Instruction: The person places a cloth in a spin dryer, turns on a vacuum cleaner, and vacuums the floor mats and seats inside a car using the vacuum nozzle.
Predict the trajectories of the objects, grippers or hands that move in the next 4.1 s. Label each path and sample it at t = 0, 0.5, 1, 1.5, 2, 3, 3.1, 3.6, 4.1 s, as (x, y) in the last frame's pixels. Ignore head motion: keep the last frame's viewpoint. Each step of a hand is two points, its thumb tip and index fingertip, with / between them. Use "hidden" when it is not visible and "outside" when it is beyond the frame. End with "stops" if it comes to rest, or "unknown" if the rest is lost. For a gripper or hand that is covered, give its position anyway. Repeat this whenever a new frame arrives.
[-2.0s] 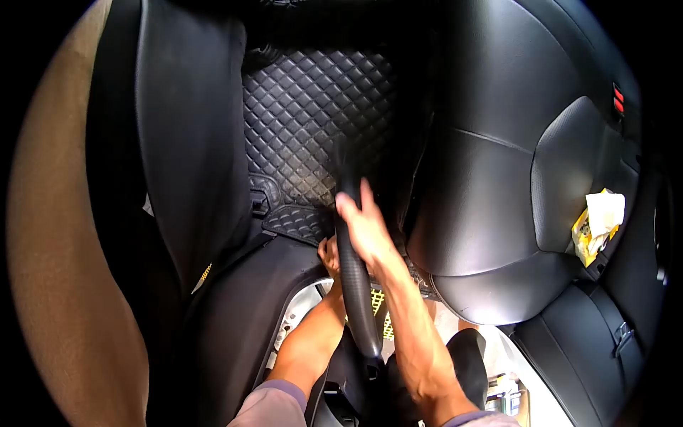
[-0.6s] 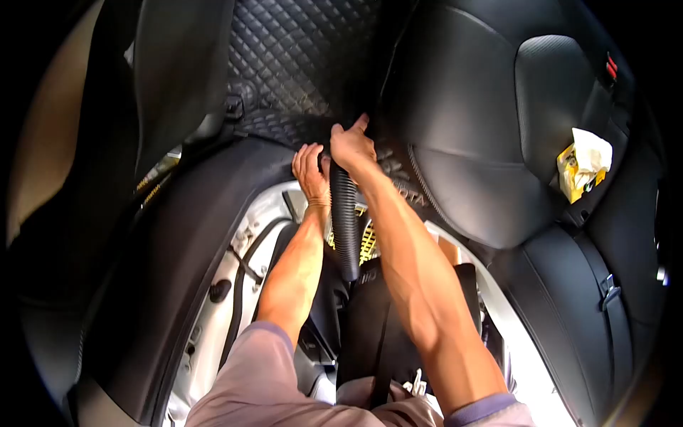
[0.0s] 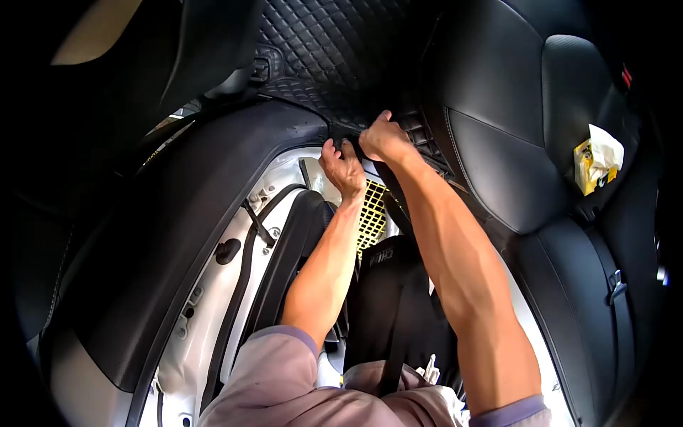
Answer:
black vacuum hose with nozzle: (374, 155) (340, 61) (302, 59) (292, 51) (377, 94) (331, 96) (349, 92) (335, 95) (333, 98)
left hand: (347, 135)/(331, 134) (359, 130)/(337, 145) (360, 129)/(336, 144) (358, 131)/(338, 142) (358, 130)/(337, 143) (356, 135)/(332, 142) (357, 134)/(331, 141) (357, 135)/(339, 144) (354, 139)/(338, 140)
right hand: (377, 126)/(389, 123) (355, 81)/(356, 71) (306, 68)/(309, 61) (298, 58)/(305, 49) (361, 96)/(361, 90) (323, 104)/(336, 97) (323, 67)/(326, 65) (330, 94)/(343, 90) (328, 101)/(336, 107)

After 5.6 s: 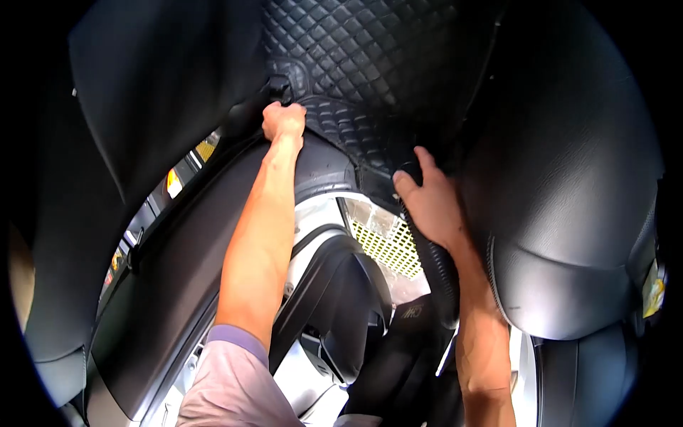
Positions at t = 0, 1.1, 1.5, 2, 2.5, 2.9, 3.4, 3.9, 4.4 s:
black vacuum hose with nozzle: (410, 176) (295, 144) (325, 16) (277, 22) (280, 45) outside (438, 225) (482, 331) (512, 391)
left hand: (304, 102)/(286, 102) (375, 146)/(346, 135) (403, 135)/(379, 114) (413, 148)/(403, 134) (408, 139)/(409, 131) (405, 151)/(403, 143) (399, 144)/(399, 138) (407, 181)/(405, 164) (446, 255)/(443, 236)
right hand: (397, 170)/(421, 144) (284, 123)/(292, 146) (298, 34)/(342, 11) (275, 26)/outside (262, 29)/(268, 24) outside (443, 246)/(444, 244) (467, 350)/(485, 338) (499, 400)/(519, 381)

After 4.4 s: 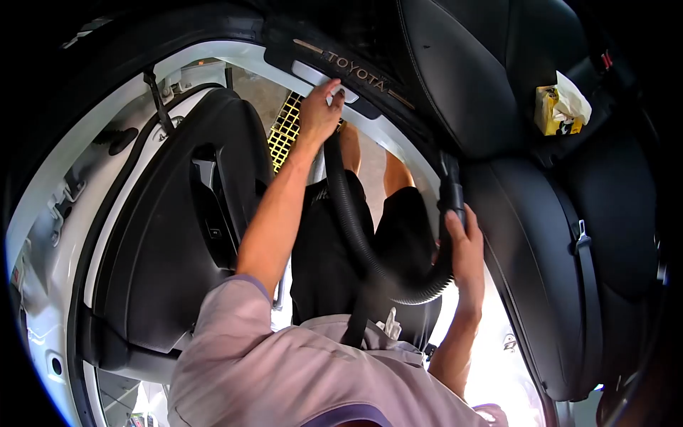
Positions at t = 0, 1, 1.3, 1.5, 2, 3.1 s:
black vacuum hose with nozzle: (452, 201) (573, 116) (570, 39) hidden hidden hidden
right hand: (446, 205)/(452, 196) (596, 145)/(577, 110) (570, 36)/(566, 46) unknown

